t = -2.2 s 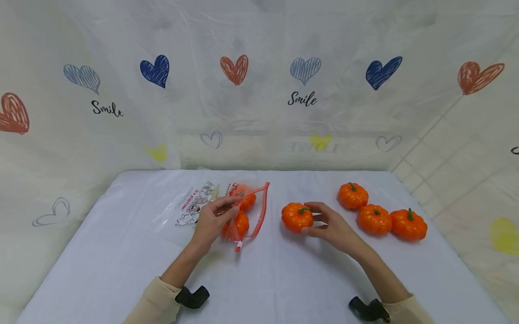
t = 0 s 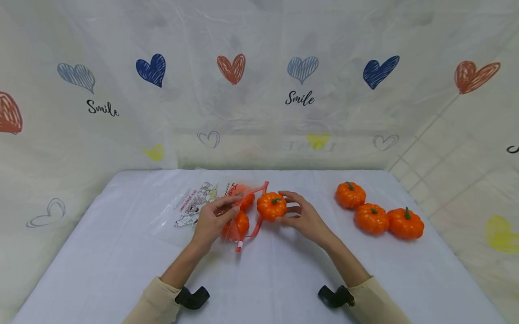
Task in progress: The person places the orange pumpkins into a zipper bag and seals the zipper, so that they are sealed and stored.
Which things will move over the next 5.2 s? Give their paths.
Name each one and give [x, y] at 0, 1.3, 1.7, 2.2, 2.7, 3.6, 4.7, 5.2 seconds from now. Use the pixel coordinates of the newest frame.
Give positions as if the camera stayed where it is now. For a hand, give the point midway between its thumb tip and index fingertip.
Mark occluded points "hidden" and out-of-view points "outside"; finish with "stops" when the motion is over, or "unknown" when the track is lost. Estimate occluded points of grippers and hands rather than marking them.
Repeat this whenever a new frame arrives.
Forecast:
small orange pumpkin: [272, 206] [264, 206] [260, 205] [258, 206] [257, 206] [253, 204] stops
right hand: [285, 206] [279, 207] [275, 207] [275, 207] [272, 206] [269, 205] [280, 205] [295, 199]

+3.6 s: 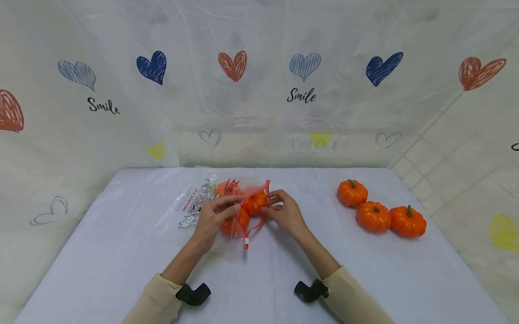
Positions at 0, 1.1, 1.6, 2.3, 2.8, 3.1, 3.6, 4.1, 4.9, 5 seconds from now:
right hand: [271, 203] [282, 203] [296, 197] [321, 189] [341, 183] [349, 182] [355, 182] [359, 182] [362, 188] [362, 189]

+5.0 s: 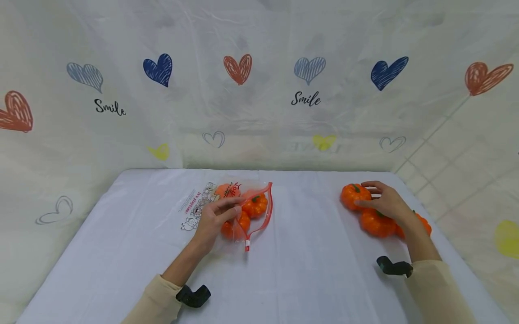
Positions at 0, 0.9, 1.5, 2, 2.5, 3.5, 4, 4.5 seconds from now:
small orange pumpkin: [355, 197] [346, 189] [333, 188] [316, 193] [305, 199] [289, 212] [280, 218] [271, 219]
right hand: [366, 193] [353, 188] [342, 187] [325, 191] [315, 199] [299, 210] [290, 217] [283, 217]

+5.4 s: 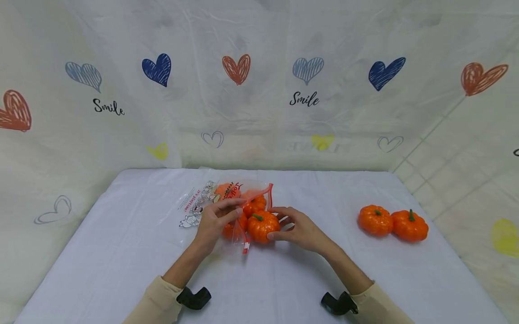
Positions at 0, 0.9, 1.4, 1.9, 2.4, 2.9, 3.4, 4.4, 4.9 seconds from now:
small orange pumpkin: [263, 227] [255, 225] [251, 226] [249, 226] stops
right hand: [275, 225] [267, 224] [263, 224] [264, 225] [263, 225] [274, 218] [298, 207] [335, 197] [352, 197]

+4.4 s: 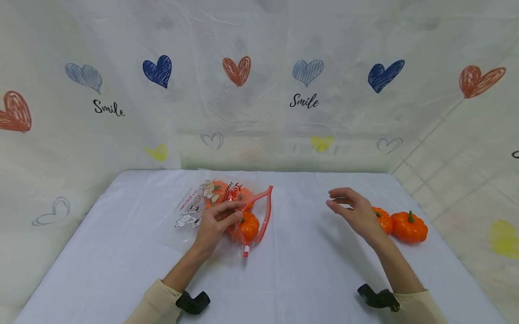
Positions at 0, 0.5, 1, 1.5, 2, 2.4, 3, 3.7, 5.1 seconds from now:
small orange pumpkin: [379, 221] [379, 221] [379, 221] [379, 221] [379, 221] [374, 222] [366, 219] [356, 219] [336, 217]
right hand: [335, 198] [352, 199] [368, 198] [379, 202] [384, 207] [389, 210] [377, 215] [366, 218] [347, 216]

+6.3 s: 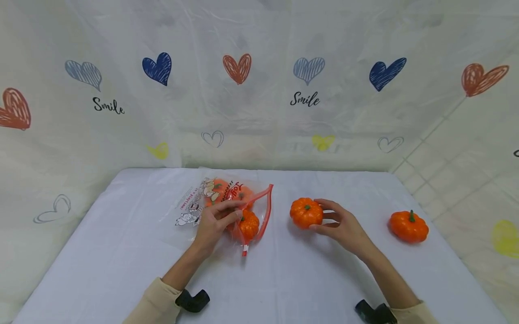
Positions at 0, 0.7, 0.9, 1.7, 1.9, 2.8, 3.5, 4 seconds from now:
small orange pumpkin: [307, 213] [292, 213] [287, 214] [274, 214] [273, 213] [270, 209] [264, 206] [262, 203]
right hand: [320, 214] [306, 214] [300, 214] [287, 215] [286, 214] [284, 210] [279, 207] [278, 206]

